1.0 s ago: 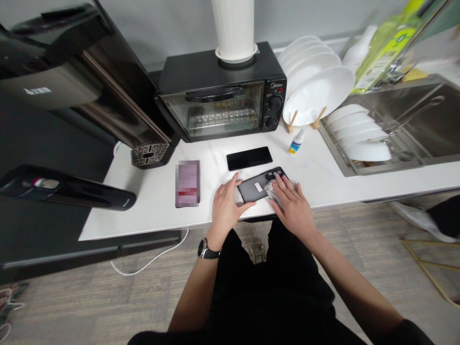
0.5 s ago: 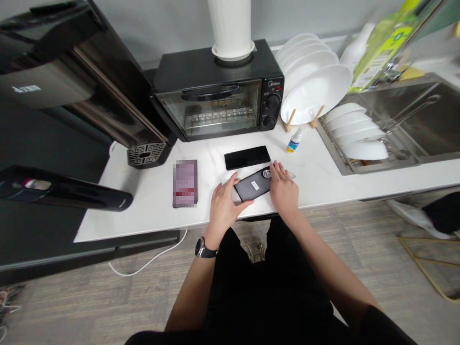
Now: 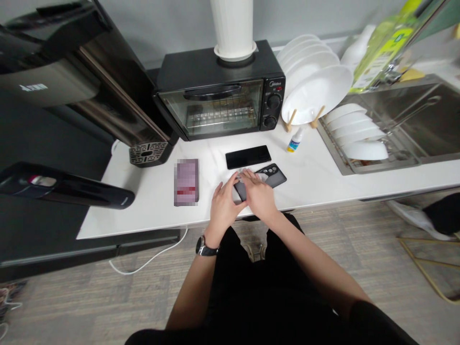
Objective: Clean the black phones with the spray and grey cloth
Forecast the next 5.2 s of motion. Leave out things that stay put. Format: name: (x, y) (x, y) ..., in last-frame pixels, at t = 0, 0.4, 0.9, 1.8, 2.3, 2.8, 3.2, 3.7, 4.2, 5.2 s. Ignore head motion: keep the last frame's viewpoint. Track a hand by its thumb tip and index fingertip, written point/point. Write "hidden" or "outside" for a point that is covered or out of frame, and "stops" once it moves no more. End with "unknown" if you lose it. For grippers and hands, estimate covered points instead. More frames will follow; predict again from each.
grey cloth: (251, 179) (257, 193) (289, 176) (256, 195) (279, 186) (274, 171) (245, 183) (279, 185) (251, 181) (304, 175)
left hand: (245, 199)/(238, 172) (248, 199)/(237, 171) (251, 201)/(240, 173) (244, 200)/(238, 172) (251, 202)/(239, 172) (251, 201)/(240, 172) (247, 200)/(239, 171) (251, 202)/(239, 170) (248, 201)/(238, 170) (238, 209)/(258, 199)
right hand: (247, 185)/(239, 174) (258, 204)/(242, 195) (286, 178)/(275, 165) (252, 199)/(241, 189) (279, 186)/(272, 172) (273, 172)/(269, 162) (243, 187)/(236, 175) (280, 187)/(269, 172) (246, 187)/(237, 174) (313, 171)/(300, 172)

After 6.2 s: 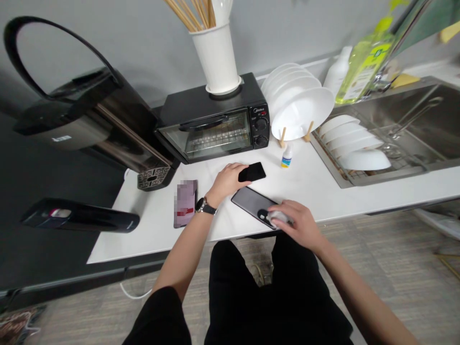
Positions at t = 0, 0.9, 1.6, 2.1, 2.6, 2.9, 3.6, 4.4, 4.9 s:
translucent black phone case: (255, 205) (256, 182) stops
black phone with white sticker: (246, 173) (250, 216) (261, 211) stops
grey cloth: (279, 217) (272, 200) (286, 214) (295, 203) (280, 204) (256, 209) (279, 208) (266, 220) (285, 201)
left hand: (249, 183)/(250, 167) (250, 196)/(260, 208) (255, 228)/(252, 200) (255, 229)/(252, 202) (249, 233)/(239, 200) stops
right hand: (271, 221)/(267, 212) (265, 193)/(263, 195) (283, 203)/(289, 204) (286, 200)/(287, 196) (278, 213)/(273, 198) (256, 222)/(246, 209) (285, 215)/(276, 199) (267, 235)/(256, 222) (281, 209)/(274, 196)

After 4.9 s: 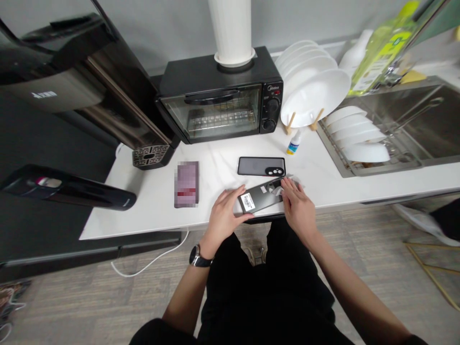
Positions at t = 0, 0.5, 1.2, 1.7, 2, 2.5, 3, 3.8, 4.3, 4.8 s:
grey cloth: (289, 186) (254, 191) (290, 191) (290, 183) (253, 190) (270, 203) (283, 188) (250, 202) (282, 186) (252, 191)
left hand: (253, 216)/(246, 185) (250, 214)/(245, 187) (252, 215)/(244, 186) (252, 214)/(246, 188) (250, 212)/(244, 187) (251, 213)/(244, 188) (253, 215)/(245, 189) (242, 211)/(241, 187) (251, 213)/(244, 190) (237, 207)/(241, 189)
right hand: (284, 193)/(278, 181) (253, 202)/(245, 190) (287, 201)/(279, 188) (279, 189)/(276, 177) (252, 202)/(245, 189) (268, 214)/(257, 203) (277, 194)/(270, 181) (248, 220)/(243, 197) (278, 192)/(279, 170) (240, 206)/(242, 184)

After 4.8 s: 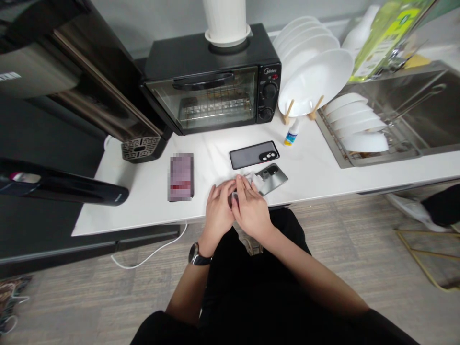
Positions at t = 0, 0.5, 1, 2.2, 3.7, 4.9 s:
grey cloth: (249, 183) (269, 186) (266, 174) (282, 174) (277, 178) (274, 174)
left hand: (233, 200)/(237, 182) (248, 205)/(241, 182) (245, 204)/(240, 183) (247, 204)/(241, 183) stops
right hand: (236, 199)/(237, 176) (264, 198)/(262, 177) (255, 185)/(253, 164) (275, 183)/(271, 163) (270, 190)/(273, 168) (266, 183)/(268, 166)

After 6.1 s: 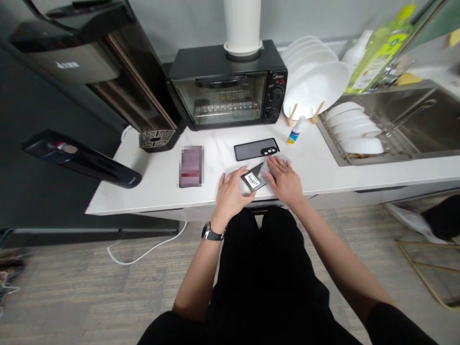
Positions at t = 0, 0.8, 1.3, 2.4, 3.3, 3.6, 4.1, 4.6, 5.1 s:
black phone with white sticker: (259, 175) (261, 173) (265, 173) (265, 168) (264, 167) (268, 167) (263, 172) (268, 168) (263, 172)
grey cloth: (272, 167) (285, 171) (260, 183) (264, 167) (265, 166) (250, 177) (287, 155) (250, 176) (288, 154)
left hand: (253, 192)/(249, 170) (253, 191)/(249, 171) (251, 191)/(247, 169) (250, 183)/(252, 176) (251, 183)/(253, 176) (246, 187)/(253, 179) (255, 182)/(254, 177) (246, 187)/(252, 179) (254, 182)/(254, 177)
right hand: (264, 174)/(264, 161) (278, 177)/(280, 163) (263, 190)/(254, 181) (263, 177)/(252, 167) (266, 175)/(255, 164) (254, 186)/(240, 176) (288, 162)/(279, 153) (252, 188)/(240, 176) (286, 162)/(277, 155)

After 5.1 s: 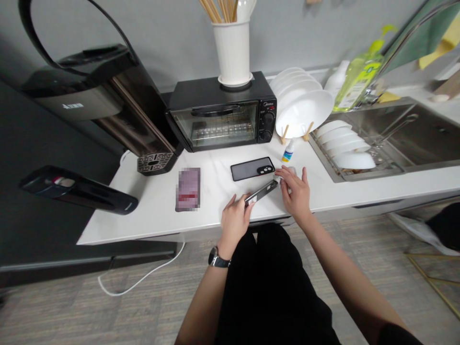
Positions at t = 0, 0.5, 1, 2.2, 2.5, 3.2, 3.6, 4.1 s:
grey cloth: (284, 174) (249, 199) (283, 177) (282, 177) (244, 205) (283, 177) (247, 203) (284, 176)
right hand: (283, 182)/(273, 175) (251, 208)/(239, 199) (284, 181)/(275, 175) (284, 182)/(274, 174) (250, 208)/(238, 198) (286, 181)/(276, 174) (253, 207)/(240, 196) (283, 183)/(273, 176)

